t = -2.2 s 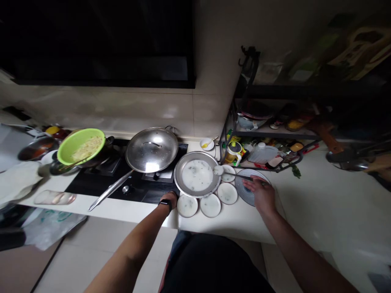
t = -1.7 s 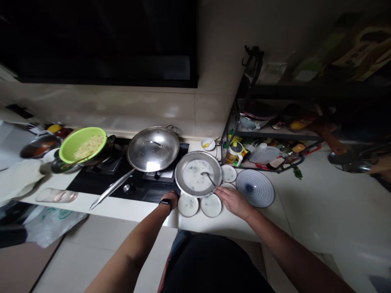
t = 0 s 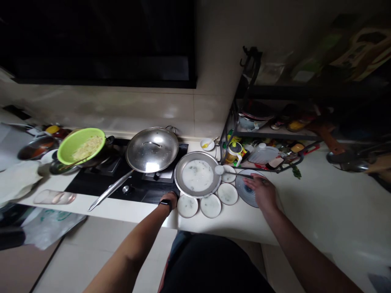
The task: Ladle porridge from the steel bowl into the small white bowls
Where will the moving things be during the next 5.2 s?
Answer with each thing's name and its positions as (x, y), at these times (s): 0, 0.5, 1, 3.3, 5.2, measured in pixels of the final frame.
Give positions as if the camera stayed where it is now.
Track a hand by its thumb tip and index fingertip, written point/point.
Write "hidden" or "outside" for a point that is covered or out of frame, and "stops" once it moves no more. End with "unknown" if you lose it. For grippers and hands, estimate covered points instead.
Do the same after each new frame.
steel ladle: (228, 173) (205, 177) (237, 171) (235, 177) (235, 171)
right hand: (252, 172)/(252, 176) (218, 193)/(210, 190) (249, 179)/(245, 179) (250, 183)/(246, 183) (249, 180)/(245, 179)

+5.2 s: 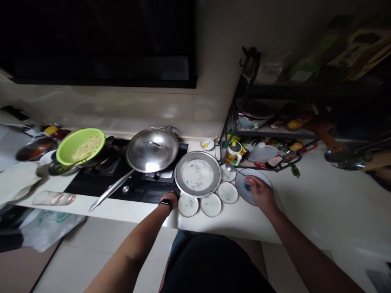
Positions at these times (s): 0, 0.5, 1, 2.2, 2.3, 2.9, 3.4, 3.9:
steel ladle: (235, 170) (235, 175) (236, 172) (233, 171) (233, 171) (235, 175) (228, 171) (209, 178)
right hand: (249, 179)/(245, 178) (255, 176)/(255, 179) (261, 174)/(261, 177) (247, 178)/(244, 178) (246, 178)/(243, 178) (256, 175)/(257, 179) (253, 172)/(253, 174) (223, 197)/(213, 193)

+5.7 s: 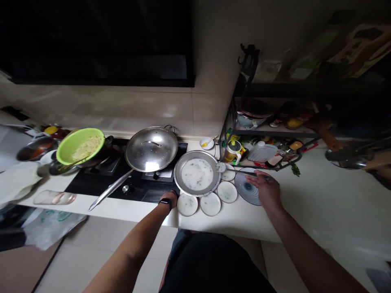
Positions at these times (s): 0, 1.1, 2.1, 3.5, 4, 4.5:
right hand: (255, 170)/(255, 172) (246, 180)/(245, 180) (263, 172)/(263, 175) (247, 176)/(245, 177) (258, 174)/(259, 178) (248, 172)/(247, 175)

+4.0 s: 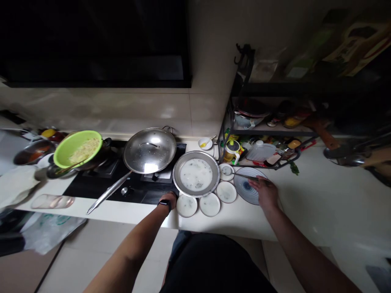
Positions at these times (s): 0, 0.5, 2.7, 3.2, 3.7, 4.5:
steel ladle: (234, 173) (223, 172) (231, 171) (212, 177) (233, 170) (234, 174)
right hand: (257, 174)/(257, 178) (246, 172)/(246, 175) (256, 172)/(257, 175) (225, 187)/(220, 186) (245, 178)/(242, 178) (256, 175)/(257, 178)

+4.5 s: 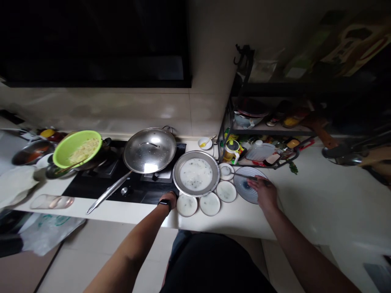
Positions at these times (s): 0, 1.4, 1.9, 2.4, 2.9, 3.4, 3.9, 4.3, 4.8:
steel ladle: (233, 173) (233, 172) (230, 176) (234, 173) (216, 175) (226, 169) (230, 177) (232, 174) (223, 172)
right hand: (256, 174)/(256, 177) (242, 178)/(239, 178) (249, 176)/(250, 180) (257, 173)/(258, 177) (234, 174)/(232, 177) (239, 184)/(232, 180) (245, 177)/(244, 179) (253, 175)/(254, 179) (246, 172)/(246, 175)

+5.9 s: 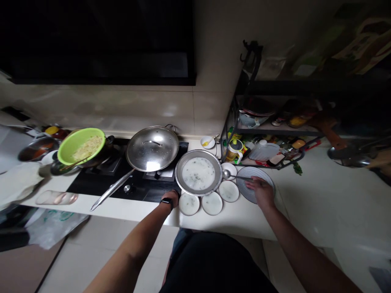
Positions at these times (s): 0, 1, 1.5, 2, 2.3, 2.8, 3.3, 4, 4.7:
steel ladle: (233, 176) (214, 177) (230, 169) (233, 173) (235, 175) (221, 174) (231, 170) (234, 173) (214, 175)
right hand: (251, 175)/(250, 178) (226, 184)/(222, 183) (244, 182)/(237, 178) unknown

